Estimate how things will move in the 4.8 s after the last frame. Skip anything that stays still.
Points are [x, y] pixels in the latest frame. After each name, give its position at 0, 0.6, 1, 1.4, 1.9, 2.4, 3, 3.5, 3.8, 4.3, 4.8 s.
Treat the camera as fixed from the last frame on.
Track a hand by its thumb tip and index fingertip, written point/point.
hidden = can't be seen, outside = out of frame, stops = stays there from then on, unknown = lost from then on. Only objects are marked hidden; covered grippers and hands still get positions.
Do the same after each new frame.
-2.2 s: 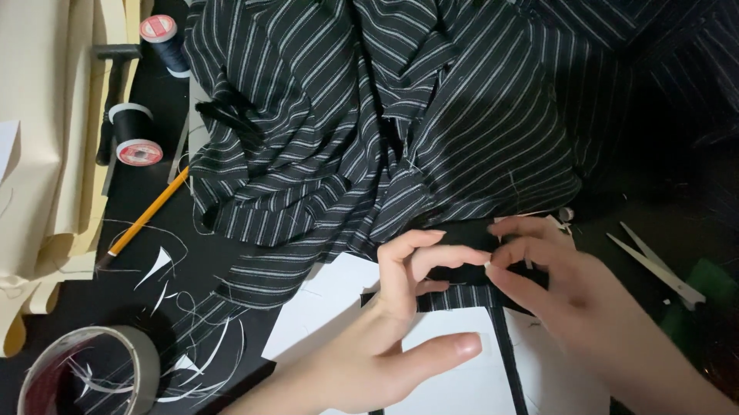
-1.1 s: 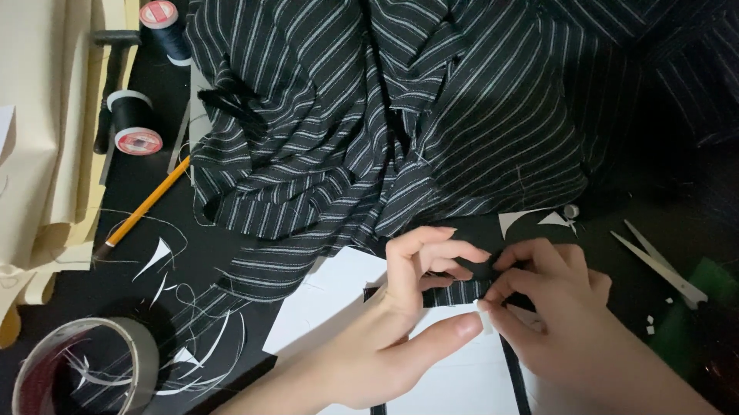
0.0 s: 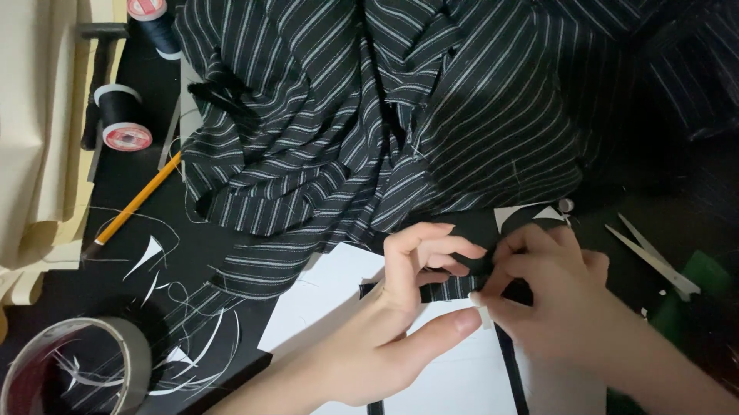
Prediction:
left hand: [464, 319]/[454, 236] [465, 318]/[456, 240] [467, 319]/[456, 241] [475, 328]/[468, 249] [476, 324]/[463, 241] [476, 320]/[463, 239] [474, 321]/[464, 241] [473, 346]/[462, 265] outside/[541, 373] [457, 377]/[521, 388] outside/[535, 374]
right hand: [484, 299]/[488, 311] [472, 294]/[497, 306] [483, 297]/[503, 287] [498, 305]/[484, 300] [497, 285]/[490, 295] [495, 297]/[492, 300] [549, 256]/[542, 247] [536, 268]/[529, 243] [488, 295]/[485, 281] [479, 280]/[470, 280] [481, 283]/[476, 281]

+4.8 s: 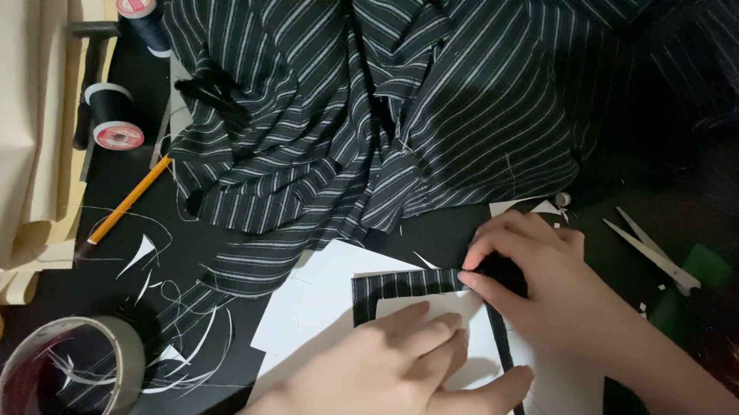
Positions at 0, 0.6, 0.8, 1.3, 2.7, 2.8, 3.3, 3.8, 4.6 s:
left hand: outside/[523, 370] [470, 391]/[514, 358] [469, 386]/[515, 358] [464, 374]/[511, 353] [470, 378]/[512, 351] [470, 371]/[509, 345] [474, 379]/[509, 341] [476, 403]/[506, 343] outside/[479, 321]
right hand: [474, 278]/[470, 277] [471, 280]/[462, 283] [472, 278]/[461, 285] [478, 285]/[462, 272] [466, 294]/[461, 283] [472, 313]/[456, 287] [503, 346]/[454, 301] [505, 309]/[473, 273] [539, 308]/[494, 279]

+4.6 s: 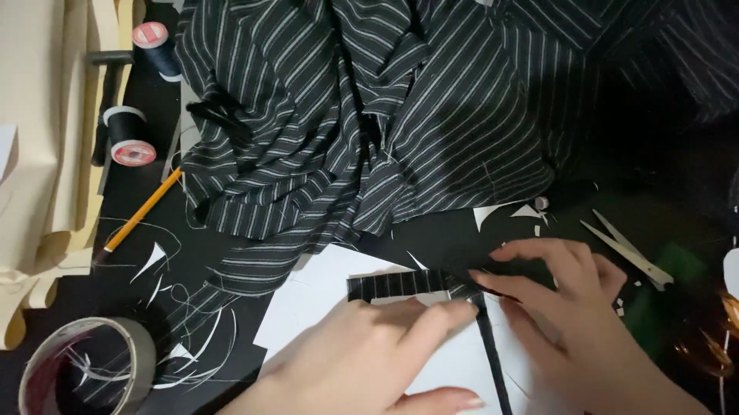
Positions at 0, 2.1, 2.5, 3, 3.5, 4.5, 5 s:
striped fabric pocket piece with white paper template: [428, 350] [410, 348] [412, 342] stops
left hand: [469, 397]/[459, 311] [370, 375]/[382, 394] [407, 361]/[388, 347] [395, 337]/[384, 347] [393, 337]/[387, 343] [396, 338]/[385, 342] [396, 345]/[390, 338]
right hand: [518, 302]/[476, 275] [419, 370]/[422, 363] [403, 280]/[412, 298] [415, 262]/[415, 290] [416, 265]/[412, 289] [386, 297]/[433, 275] [383, 301]/[406, 273]

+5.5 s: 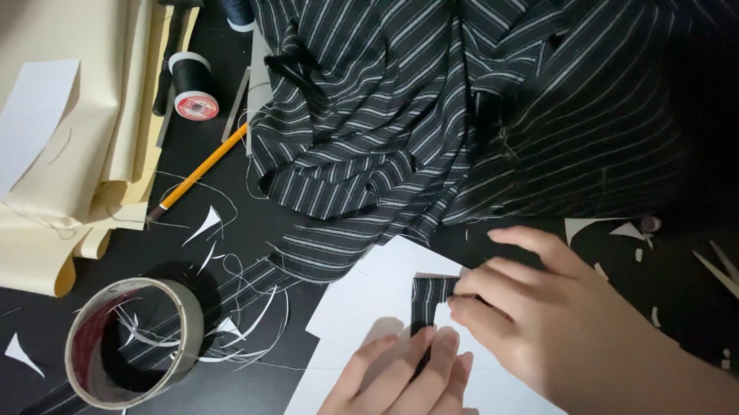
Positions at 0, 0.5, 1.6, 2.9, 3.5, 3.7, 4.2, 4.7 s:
left hand: [465, 360]/[457, 364] [464, 364]/[461, 361] [464, 377]/[460, 363] [474, 405]/[462, 362] [472, 374]/[463, 369] [465, 393]/[465, 370] [447, 347]/[427, 275] [448, 318]/[430, 278]
right hand: [469, 313]/[461, 315] [483, 291]/[479, 321] [460, 298]/[456, 312] [461, 314]/[458, 310] [639, 241]/[631, 216] [538, 354]/[488, 331] [475, 395]/[469, 338] [485, 382]/[476, 335]

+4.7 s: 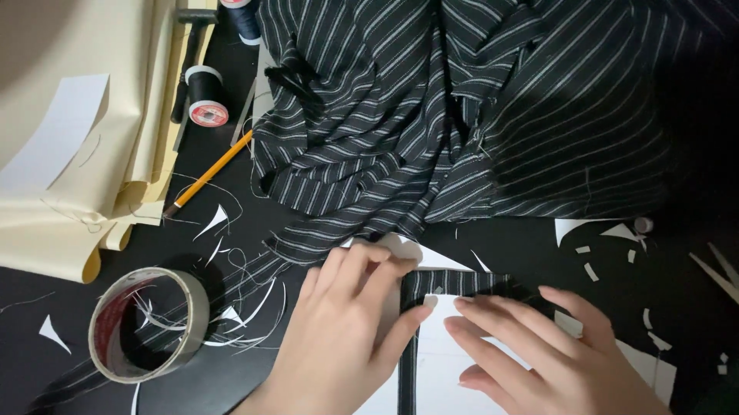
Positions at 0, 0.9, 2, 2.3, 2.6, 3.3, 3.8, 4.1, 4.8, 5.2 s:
striped fabric pocket piece with white paper template: [465, 350] [469, 353] [474, 355] [474, 354] [474, 355] [472, 356] [480, 372] [479, 381] [481, 388] [483, 387]
left hand: [425, 306]/[412, 270] [442, 294]/[443, 281] [460, 324]/[466, 292] [450, 324]/[465, 291] [456, 351]/[470, 302] [460, 355]/[463, 321] [431, 401]/[444, 315] [365, 372]/[356, 325] [128, 349]/[177, 297] outside/[408, 331]
right hand: [465, 371]/[456, 326] [464, 368]/[461, 329] [458, 366]/[471, 340] [457, 364]/[466, 335] [461, 368]/[471, 345] [450, 360]/[465, 325] [464, 368]/[447, 307] [464, 377]/[448, 297] [465, 382]/[449, 307] [470, 380]/[460, 313]

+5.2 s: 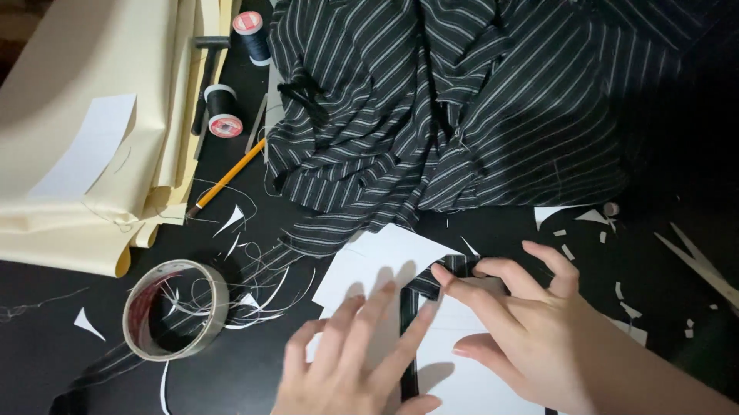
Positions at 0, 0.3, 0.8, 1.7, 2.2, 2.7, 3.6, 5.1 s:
left hand: [425, 389]/[403, 294] [427, 382]/[411, 296] [422, 370]/[409, 294] [436, 319]/[429, 270] [450, 311]/[437, 270] [492, 275]/[499, 257] [465, 310]/[482, 275] [470, 308]/[495, 282]
right hand: [461, 343]/[448, 281] [461, 343]/[443, 275] [459, 341]/[444, 276] [559, 287]/[520, 274] [563, 301]/[524, 269] unknown

